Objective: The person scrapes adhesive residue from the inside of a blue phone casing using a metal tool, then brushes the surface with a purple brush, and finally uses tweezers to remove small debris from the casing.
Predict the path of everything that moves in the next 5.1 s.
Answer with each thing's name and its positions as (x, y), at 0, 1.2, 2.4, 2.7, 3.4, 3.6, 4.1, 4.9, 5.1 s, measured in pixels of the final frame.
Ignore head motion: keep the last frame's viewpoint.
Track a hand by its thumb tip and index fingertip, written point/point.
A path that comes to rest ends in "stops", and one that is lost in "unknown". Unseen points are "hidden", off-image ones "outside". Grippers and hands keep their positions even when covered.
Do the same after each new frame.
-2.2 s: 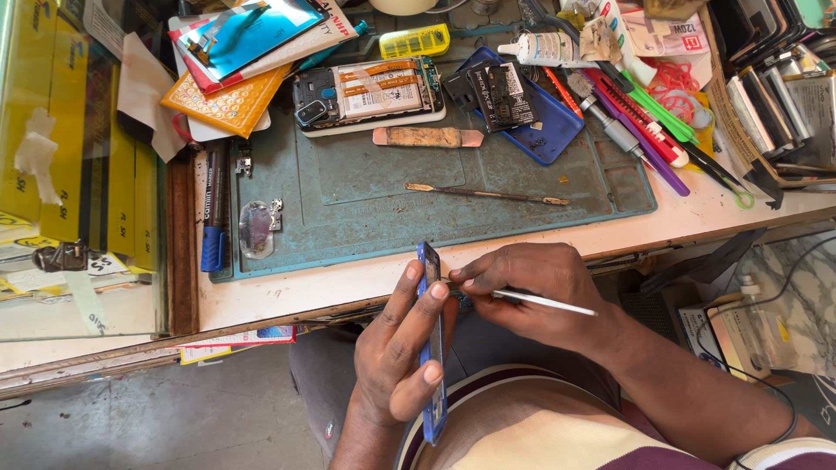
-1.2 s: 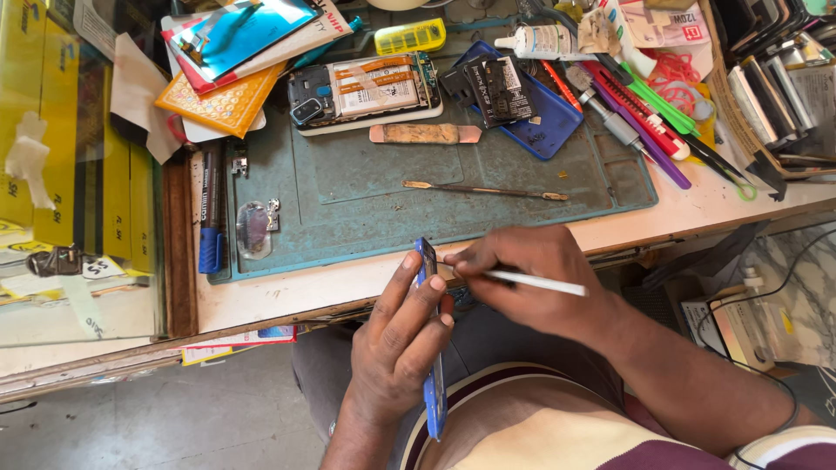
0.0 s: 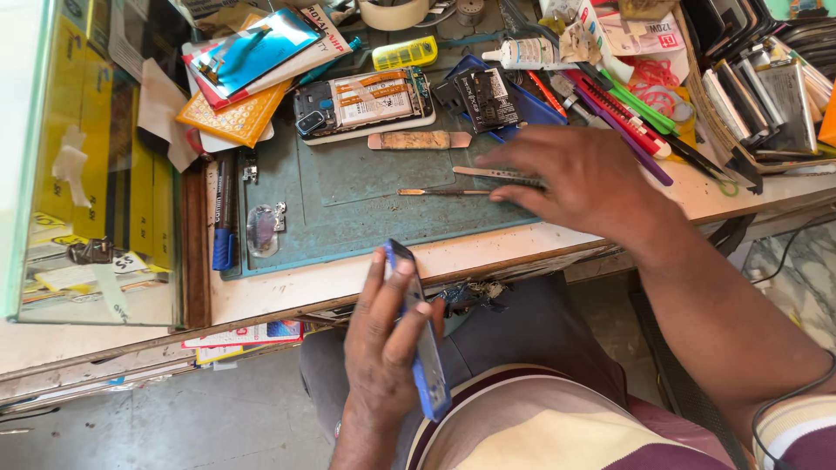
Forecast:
blue phone casing: (421, 332) (423, 338) (445, 322) (446, 322) (441, 328) (441, 330) (439, 330) (422, 336) (407, 359)
thin double-ended metal scraper: (470, 192) (520, 286) (526, 297) (520, 308) (526, 312) (513, 313) (513, 318) (559, 283) (565, 271)
left hand: (440, 305)/(422, 300) (443, 302)/(411, 272) (451, 284)/(434, 256) (450, 284)/(433, 257) (447, 286)/(429, 262) (446, 287)/(430, 264) (445, 287)/(423, 262) (436, 292)/(402, 251) (426, 317)/(394, 252)
right hand: (494, 201)/(497, 167) (477, 285)/(465, 266) (473, 293)/(469, 277) (465, 296)/(466, 278) (470, 300)/(476, 287) (465, 302)/(466, 281) (465, 308)/(464, 288) (502, 278)/(504, 261) (511, 263)/(514, 250)

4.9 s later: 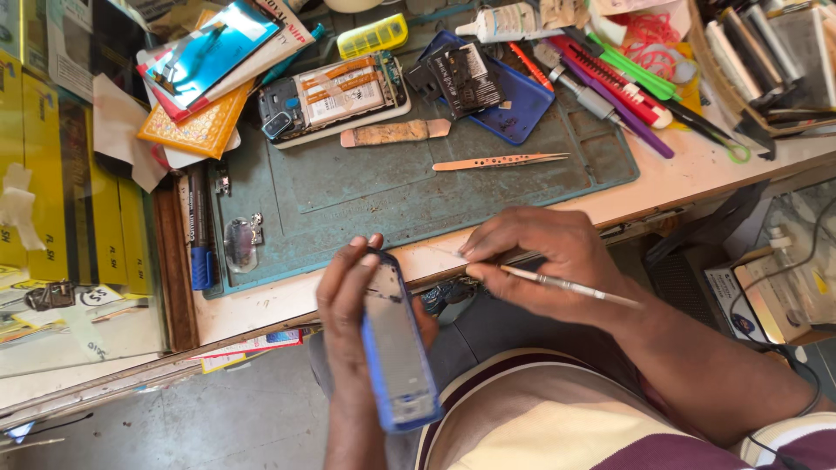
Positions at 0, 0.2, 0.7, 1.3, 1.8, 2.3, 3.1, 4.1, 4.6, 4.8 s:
blue phone casing: (396, 342) (376, 371) (358, 322) (324, 417) (343, 375) (355, 357) (359, 354) (385, 399) (408, 372) (420, 381)
thin double-ended metal scraper: (538, 278) (545, 264) (542, 261) (584, 175) (458, 187) (452, 196) stops
left hand: (412, 293)/(365, 257) (399, 322)/(351, 261) (381, 310)/(342, 243) (391, 397)/(342, 326) (405, 380)/(342, 315) (417, 366)/(353, 292) (414, 365)/(351, 298) (440, 441)/(386, 328) (458, 398)/(401, 323) (467, 387)/(422, 294)
right hand: (479, 274)/(479, 257) (489, 258)/(490, 244) (487, 256)/(490, 245) (527, 168)/(535, 171) (475, 198)/(472, 180) (453, 269)/(449, 262) (459, 341)/(451, 312) (528, 309)/(529, 311) (505, 340)/(477, 284) (487, 338)/(462, 287)

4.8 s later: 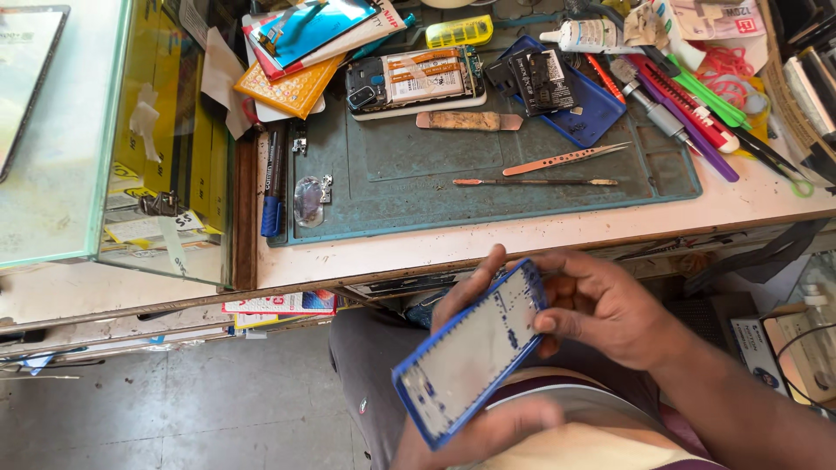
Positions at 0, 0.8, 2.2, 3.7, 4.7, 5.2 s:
blue phone casing: (473, 350) (485, 362) (514, 347) (504, 337) (505, 214) (505, 222)
thin double-ended metal scraper: (536, 181) (536, 181) (536, 181) hidden (645, 127) (621, 122)
left hand: (525, 357)/(487, 268) (477, 342)/(491, 271) (524, 333)/(501, 285) (514, 310)/(508, 299) (522, 180)/(482, 133) (530, 195)/(489, 148)
right hand: (541, 320)/(520, 272) (527, 299)/(507, 255) (555, 300)/(545, 280) (602, 170)/(610, 160) (553, 136)/(564, 126) (558, 141)/(564, 131)

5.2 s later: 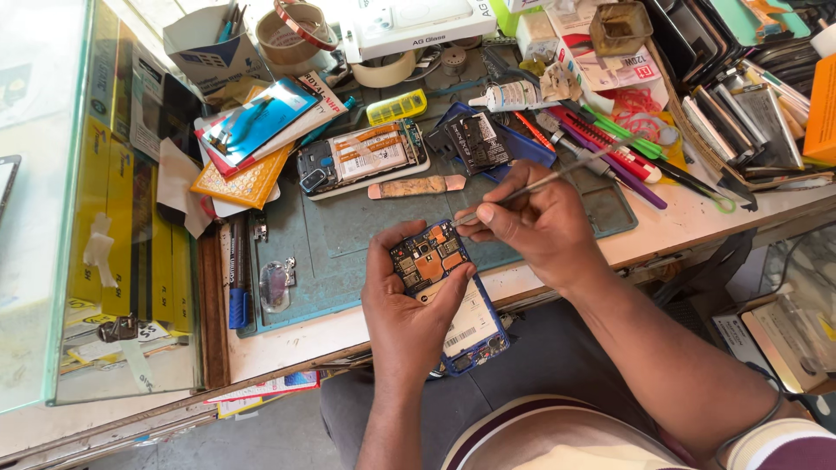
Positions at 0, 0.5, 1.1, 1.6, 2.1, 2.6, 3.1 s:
thin double-ended metal scraper: (542, 183) (523, 178) (578, 170) (539, 260) (528, 268) (529, 261) (558, 274)
left hand: (469, 267)/(424, 229) (478, 284)/(431, 234) (478, 276)/(424, 227) (472, 282)/(419, 212) (468, 279)/(439, 228) (457, 281)/(436, 234) (425, 272)/(427, 221)
right hand: (487, 210)/(492, 199) (492, 212)/(494, 203) (525, 197)/(507, 193) (485, 279)/(493, 228) (481, 281)/(485, 233) (482, 286)/(488, 244) (487, 268)/(509, 250)

